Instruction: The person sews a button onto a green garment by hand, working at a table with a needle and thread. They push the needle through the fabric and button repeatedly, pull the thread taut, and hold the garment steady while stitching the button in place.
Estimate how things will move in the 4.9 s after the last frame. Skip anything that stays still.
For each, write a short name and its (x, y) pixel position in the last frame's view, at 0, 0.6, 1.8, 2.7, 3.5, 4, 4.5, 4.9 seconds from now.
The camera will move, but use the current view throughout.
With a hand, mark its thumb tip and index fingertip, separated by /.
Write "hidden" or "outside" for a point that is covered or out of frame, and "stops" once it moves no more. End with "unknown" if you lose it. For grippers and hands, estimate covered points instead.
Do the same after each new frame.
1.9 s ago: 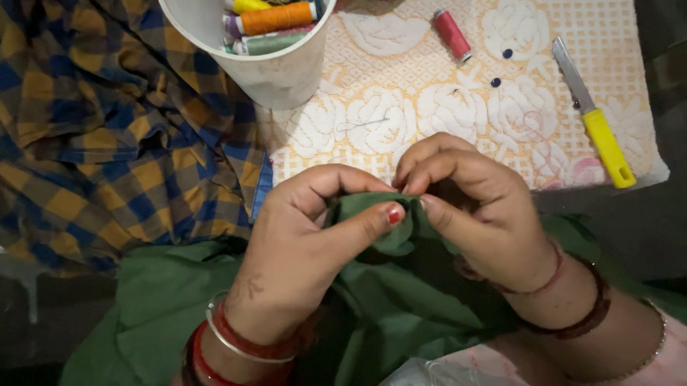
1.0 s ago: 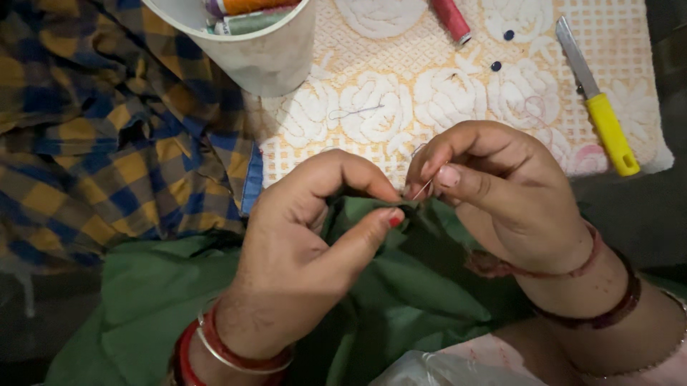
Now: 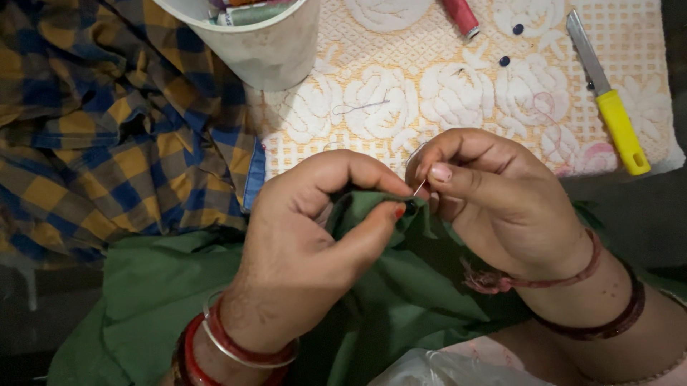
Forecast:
green garment: (397, 292) (392, 290) (394, 289) (389, 285) (378, 268) (375, 257) (379, 250) (370, 258)
threaded sewing needle: (420, 188) (415, 179) (421, 181) (416, 167) (382, 158) (383, 148) (384, 139) (385, 133)
small dark button: (410, 208) hidden (415, 193) (403, 173) (378, 148) (361, 120) (375, 121) (372, 127)
left hand: (395, 211)/(400, 193) (390, 200)/(376, 172) (406, 210)/(405, 179) (395, 190)/(392, 165) (372, 150)/(368, 125) (352, 121)/(351, 116) (369, 126)/(362, 122) (363, 132)/(360, 126)
right hand: (446, 169)/(430, 165) (441, 169)/(427, 159) (445, 176)/(428, 170) (433, 165)/(411, 156) (394, 154)/(395, 145) outside outside (402, 145)/(402, 138)

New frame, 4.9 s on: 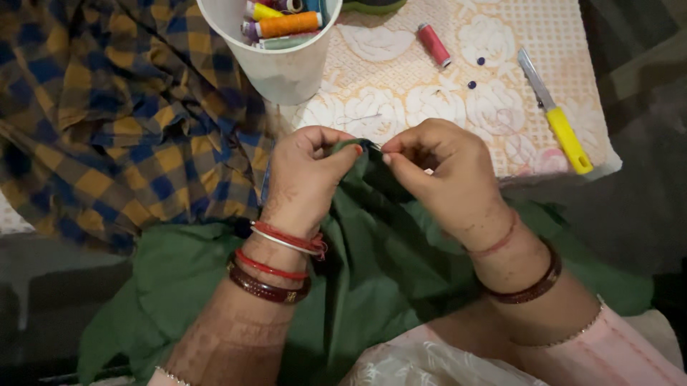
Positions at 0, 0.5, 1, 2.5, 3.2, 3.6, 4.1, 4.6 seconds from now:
green garment: (365, 263) (370, 267) (370, 268) (379, 273) (376, 274) (377, 273) (377, 276) (378, 281)
threaded sewing needle: (377, 148) (374, 156) (374, 157) hidden (404, 178) (407, 180) stops
small dark button: (365, 144) (372, 148) (372, 151) (405, 203) (397, 182) (398, 180) (397, 186) (400, 186)
left hand: (357, 148)/(354, 143) (365, 152)/(361, 147) (366, 155)/(361, 149) (390, 201)/(396, 192) (383, 186)/(394, 168) (386, 185)/(394, 168) (384, 187)/(386, 173) (392, 195)/(392, 179)
right hand: (392, 158)/(392, 152) (387, 163)/(386, 158) (383, 162)/(383, 148) (628, 60)/(623, 64) (414, 180)/(408, 171) (416, 186)/(411, 179) (413, 191)/(408, 184) (418, 193)/(413, 187)

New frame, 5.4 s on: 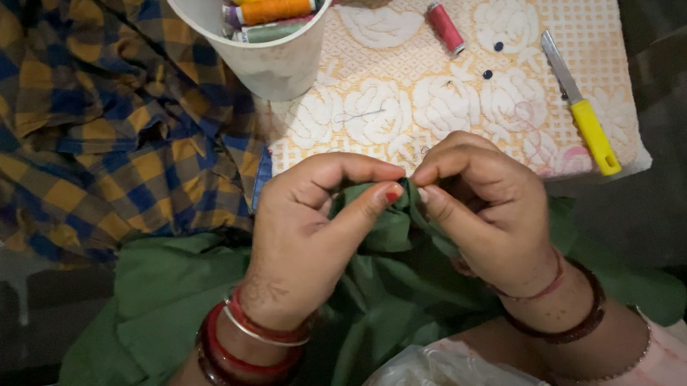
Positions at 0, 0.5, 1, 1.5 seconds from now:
small dark button: (404, 184) (402, 189) (412, 197) (405, 186)
left hand: (390, 193)/(396, 177) (386, 196)/(395, 180) (398, 207)/(400, 189) (398, 202)/(395, 180)

